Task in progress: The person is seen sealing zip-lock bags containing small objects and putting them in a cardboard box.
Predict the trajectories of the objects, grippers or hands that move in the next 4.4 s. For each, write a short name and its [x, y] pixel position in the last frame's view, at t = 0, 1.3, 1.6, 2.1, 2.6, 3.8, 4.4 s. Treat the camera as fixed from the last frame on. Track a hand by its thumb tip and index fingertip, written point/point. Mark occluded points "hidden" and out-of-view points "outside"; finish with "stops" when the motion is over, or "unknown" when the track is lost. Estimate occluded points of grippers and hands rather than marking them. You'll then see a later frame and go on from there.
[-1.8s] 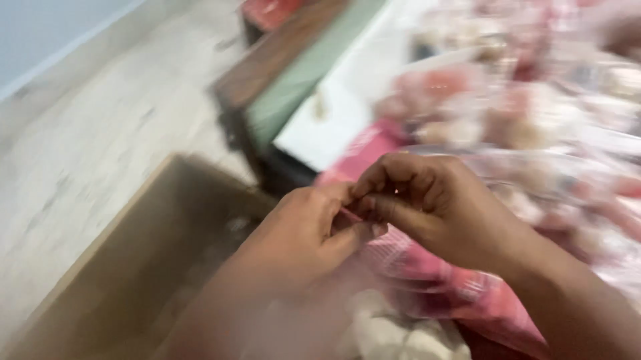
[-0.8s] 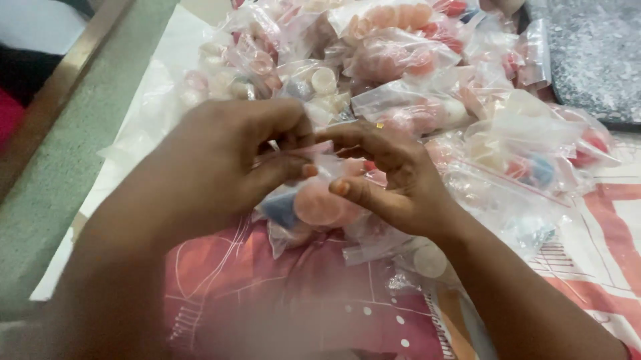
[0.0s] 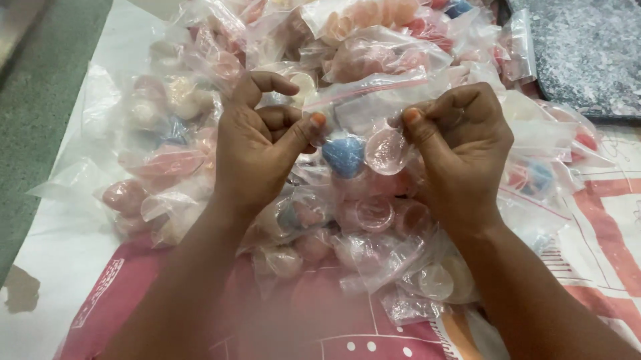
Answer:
small zip-lock bag with blue and pink pieces: [366, 140] [335, 133] [353, 142] [360, 149] [356, 143] [369, 153] [364, 153]
left hand: [318, 119]/[293, 87] [325, 124]/[291, 61] [354, 148]/[308, 67] [355, 168]/[322, 82] [331, 136]/[314, 78] [343, 132]/[347, 106] [329, 122]/[334, 122]
right hand: [415, 113]/[430, 115] [365, 110]/[378, 108] [389, 127]/[398, 130] [396, 141]/[399, 135] [388, 121]/[386, 120] [387, 127]/[383, 125] [391, 129]/[389, 117]

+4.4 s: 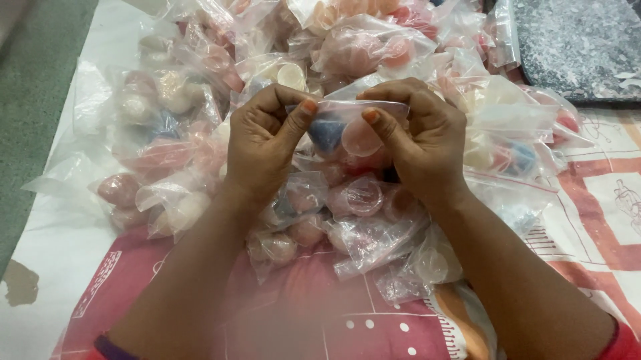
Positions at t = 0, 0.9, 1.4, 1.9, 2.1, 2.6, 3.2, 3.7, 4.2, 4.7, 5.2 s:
small zip-lock bag with blue and pink pieces: [347, 137] [349, 137] [358, 137] [347, 129] [346, 135] [341, 135] [344, 137] [343, 140] [346, 140] [343, 140] [325, 140]
left hand: [312, 108]/[317, 109] [326, 123]/[321, 100] [324, 130]/[330, 108] [331, 130]/[329, 103] [314, 113]/[325, 113] [301, 105]/[316, 108] [304, 109]/[316, 107] [303, 107]/[310, 105] [323, 123]/[327, 111] [313, 112]/[320, 114] [297, 109]/[299, 111]
right hand: [371, 113]/[369, 101] [373, 109]/[371, 109] [389, 102]/[390, 113] [396, 96]/[388, 110] [393, 98]/[384, 113] [378, 106]/[376, 115] [371, 114]/[372, 112] [365, 119]/[369, 112] [368, 117]/[371, 114] [375, 112]/[376, 115] [367, 118]/[358, 117]

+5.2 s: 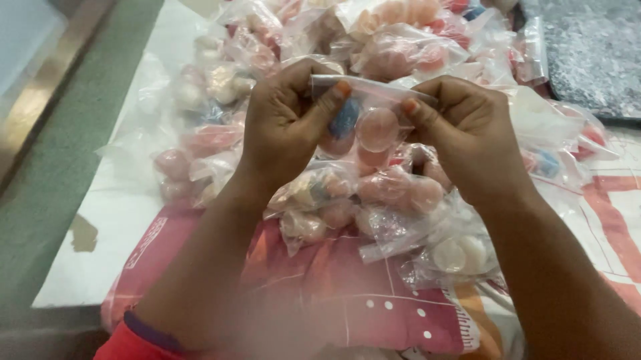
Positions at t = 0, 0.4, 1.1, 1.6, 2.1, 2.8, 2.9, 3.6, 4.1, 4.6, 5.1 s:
small zip-lock bag with blue and pink pieces: [364, 122] [127, 258] outside hidden hidden hidden hidden hidden hidden hidden hidden
larger zip-lock bag with cream and clear caps: [463, 238] [463, 238] [463, 238] [463, 238] [463, 238] [463, 238] [598, 277] [474, 212] [466, 215] [473, 208] [473, 209]
left hand: [342, 90]/[343, 93] [37, 247]/[68, 246] outside outside outside [538, 268]/[505, 240] [555, 248]/[511, 229] [422, 154]/[422, 136] [428, 151]/[425, 142] [432, 140]/[425, 136] [427, 139]/[419, 139]
right hand: [406, 104]/[396, 104] [175, 212]/[180, 217] outside outside outside [546, 146]/[530, 139] [560, 137]/[543, 136] [521, 155]/[519, 161] [502, 164]/[505, 164] [524, 149]/[531, 153] [530, 147]/[532, 154]

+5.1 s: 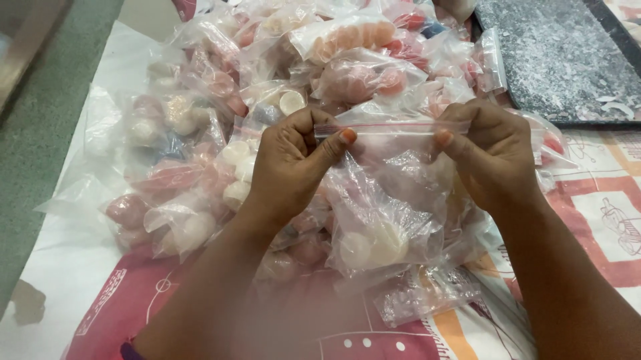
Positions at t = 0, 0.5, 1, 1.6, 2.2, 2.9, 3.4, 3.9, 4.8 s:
larger zip-lock bag with cream and clear caps: [389, 198] [390, 203] [386, 205] [382, 210] [379, 204] [380, 211] [383, 215] [384, 218] [383, 222]
left hand: [348, 136]/[344, 137] [356, 144]/[352, 143] [364, 152]/[361, 150] [367, 157]/[365, 150] [357, 150]/[356, 142] [359, 155]/[358, 149] [366, 163]/[368, 157] [372, 171]/[371, 163] [380, 179]/[377, 171]
right hand: [443, 137]/[446, 143] [429, 151]/[429, 154] [419, 152]/[417, 156] [417, 150]/[423, 153] [426, 142]/[435, 152] [419, 152]/[414, 152] [409, 161]/[407, 155] [405, 164]/[406, 162] [396, 174]/[397, 169]

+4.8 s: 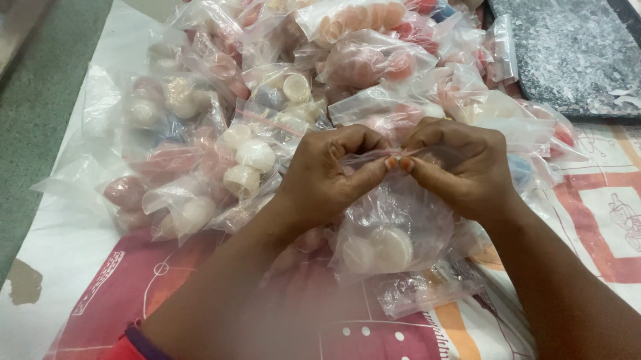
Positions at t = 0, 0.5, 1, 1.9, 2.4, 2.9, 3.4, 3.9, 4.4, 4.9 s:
larger zip-lock bag with cream and clear caps: [393, 212] [394, 203] [393, 202] [395, 200] [395, 201] [396, 202] [397, 207] [395, 205] [391, 196] [386, 189]
left hand: [392, 168]/[388, 159] [380, 155]/[375, 150] [373, 146]/[362, 141] [369, 143]/[352, 144] [360, 145]/[344, 139] [355, 146]/[353, 142] [375, 154]/[368, 147] [375, 154]/[373, 145] [371, 166]/[376, 153] [360, 162]/[362, 154]
right hand: [408, 163]/[409, 158] [420, 148]/[416, 144] [417, 146]/[415, 141] [417, 146]/[417, 141] [417, 146]/[417, 142] [419, 147]/[419, 141] [415, 151]/[414, 148] [418, 148]/[419, 141] [437, 131]/[436, 134] [447, 130]/[450, 127]

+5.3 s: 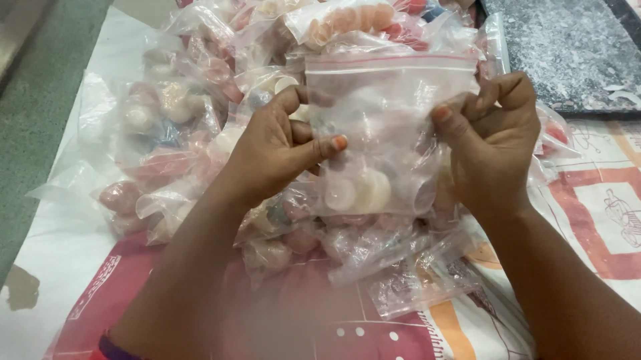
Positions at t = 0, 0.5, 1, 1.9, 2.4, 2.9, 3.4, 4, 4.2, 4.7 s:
larger zip-lock bag with cream and clear caps: [381, 140] [363, 112] [364, 120] [363, 140] [352, 113] outside outside outside outside hidden
left hand: [336, 134]/[327, 110] [307, 107]/[291, 100] [320, 133]/[316, 89] [306, 106]/[313, 115] [325, 133]/[309, 96] outside outside outside outside outside
right hand: [443, 113]/[473, 101] [395, 146]/[395, 109] [397, 135]/[415, 88] [438, 107]/[430, 103] [383, 155]/[418, 66] outside/[45, 263] outside outside outside outside

